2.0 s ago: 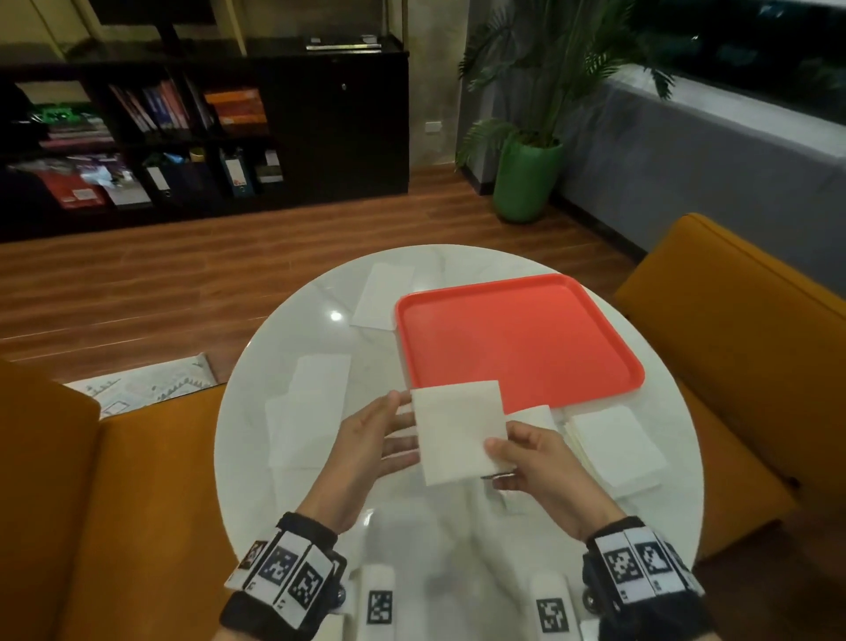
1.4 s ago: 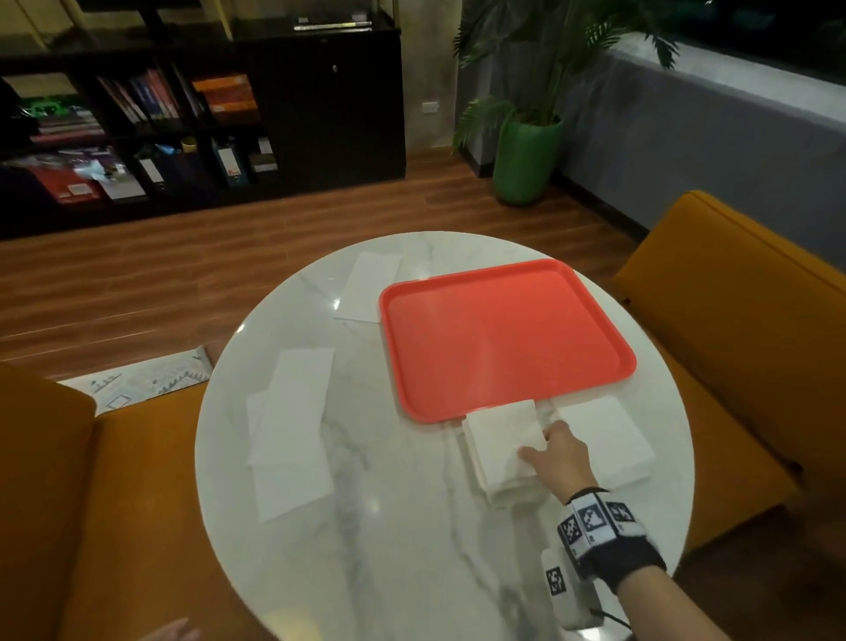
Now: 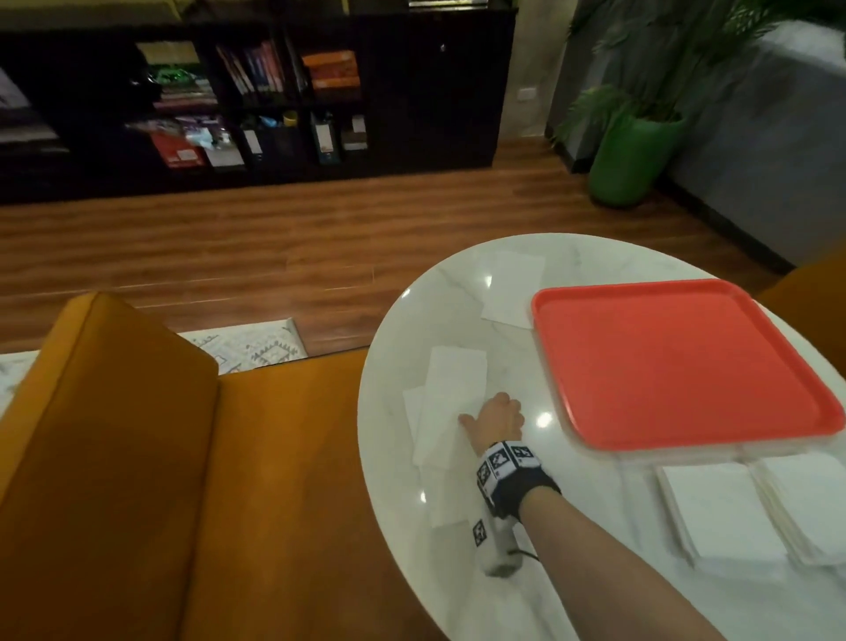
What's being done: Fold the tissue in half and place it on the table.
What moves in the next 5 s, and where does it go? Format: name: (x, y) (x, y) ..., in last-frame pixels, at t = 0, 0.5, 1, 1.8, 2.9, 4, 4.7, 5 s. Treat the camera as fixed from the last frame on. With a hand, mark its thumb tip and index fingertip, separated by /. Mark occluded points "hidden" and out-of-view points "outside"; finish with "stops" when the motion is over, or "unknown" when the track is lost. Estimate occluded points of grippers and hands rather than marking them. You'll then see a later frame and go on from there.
white paper tissue: (451, 403) (471, 416) (504, 436) (493, 432) (490, 452) (478, 489) (534, 499) (657, 521)

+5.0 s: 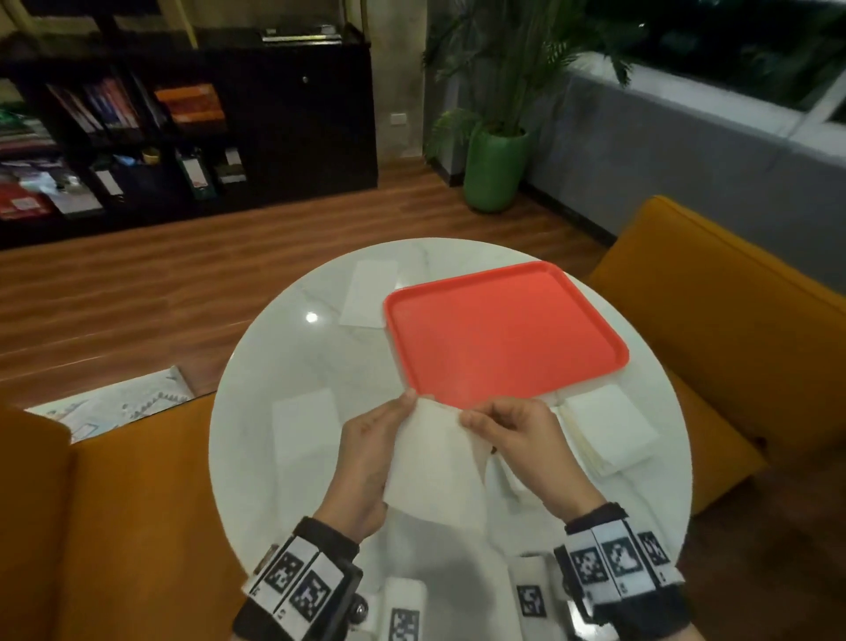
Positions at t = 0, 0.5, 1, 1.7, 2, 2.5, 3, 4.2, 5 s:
white paper tissue: (439, 463) (596, 410) (605, 416) (615, 423) stops
white paper tissue: (369, 292) (369, 292) (369, 292) (369, 292) (366, 303) (360, 328) (348, 372) (441, 375) (440, 390)
left hand: (417, 390)/(437, 403) (488, 424)/(500, 420) unknown
right hand: (465, 414)/(464, 428) (613, 408)/(601, 404) unknown

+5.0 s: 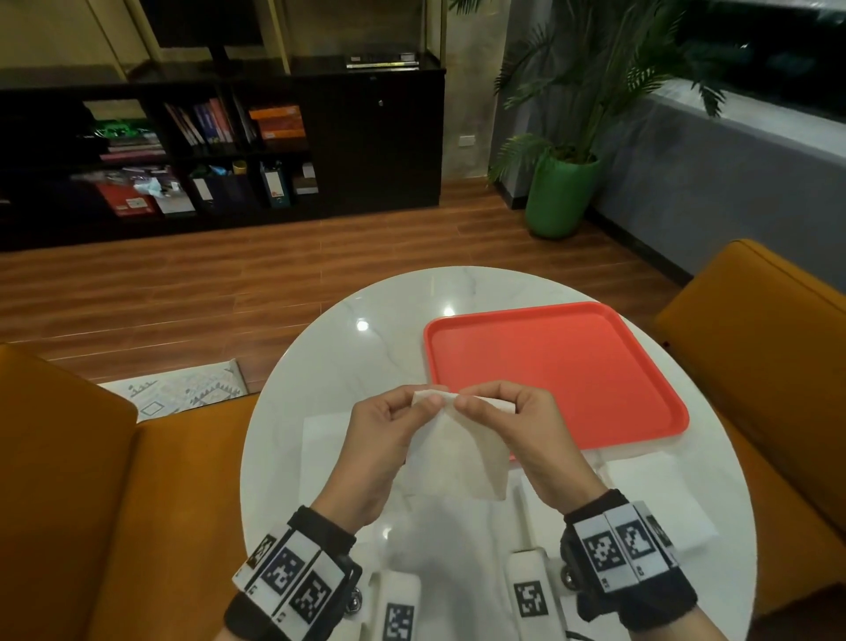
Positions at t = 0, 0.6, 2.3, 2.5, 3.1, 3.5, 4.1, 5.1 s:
white paper tissue: (459, 444) (493, 449) hidden hidden hidden hidden hidden hidden
white paper tissue: (324, 456) (324, 456) (324, 456) (318, 469) (292, 527) (280, 479) (280, 480) (270, 523)
left hand: (436, 395)/(451, 395) (453, 386)/(477, 394) unknown
right hand: (460, 397)/(459, 399) (538, 409)/(519, 412) unknown

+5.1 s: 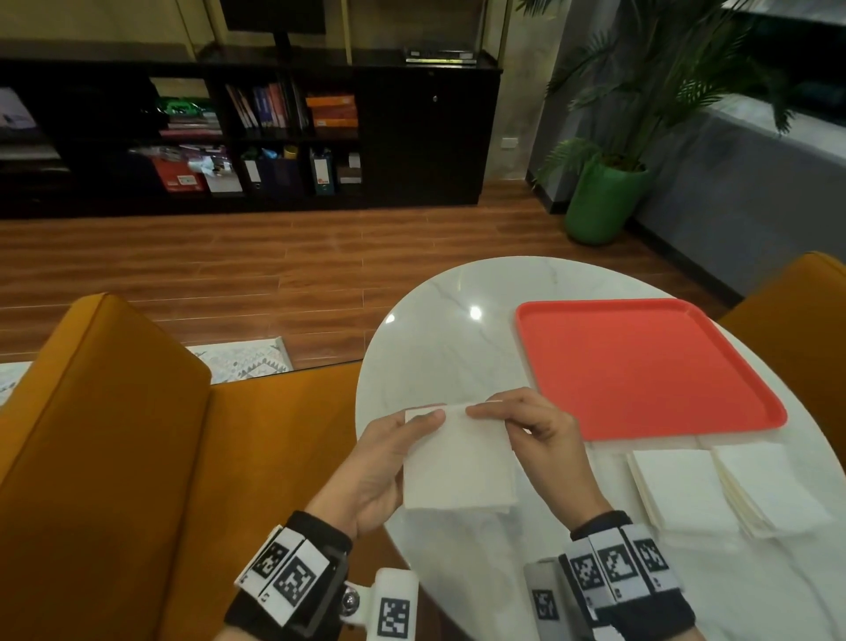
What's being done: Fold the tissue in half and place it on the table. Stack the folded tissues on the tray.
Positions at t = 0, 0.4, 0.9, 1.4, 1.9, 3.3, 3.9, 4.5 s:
white paper tissue: (459, 457) (474, 461) (654, 471) (783, 483) (763, 485) (833, 457) (808, 449) (713, 374)
stack of folded white tissues: (683, 493) (683, 493) (683, 493) (683, 493) (683, 493) (698, 521) (709, 512) (644, 375)
stack of folded white tissues: (769, 490) (769, 490) (769, 490) (769, 490) (769, 490) (834, 461) (805, 453) (715, 377)
left hand: (445, 417)/(448, 408) (441, 395)/(463, 404) (630, 406)/(641, 424) (728, 428)/(743, 445) (588, 549)/(598, 551) (686, 528)/(648, 480) (704, 506)/(678, 483) (623, 361)/(629, 354)
right hand: (496, 425)/(474, 415) (497, 414)/(491, 417) (671, 421)/(679, 448) (817, 484)/(791, 477) (784, 487)/(789, 490) outside/(834, 448) (828, 459)/(801, 448) (730, 376)/(713, 370)

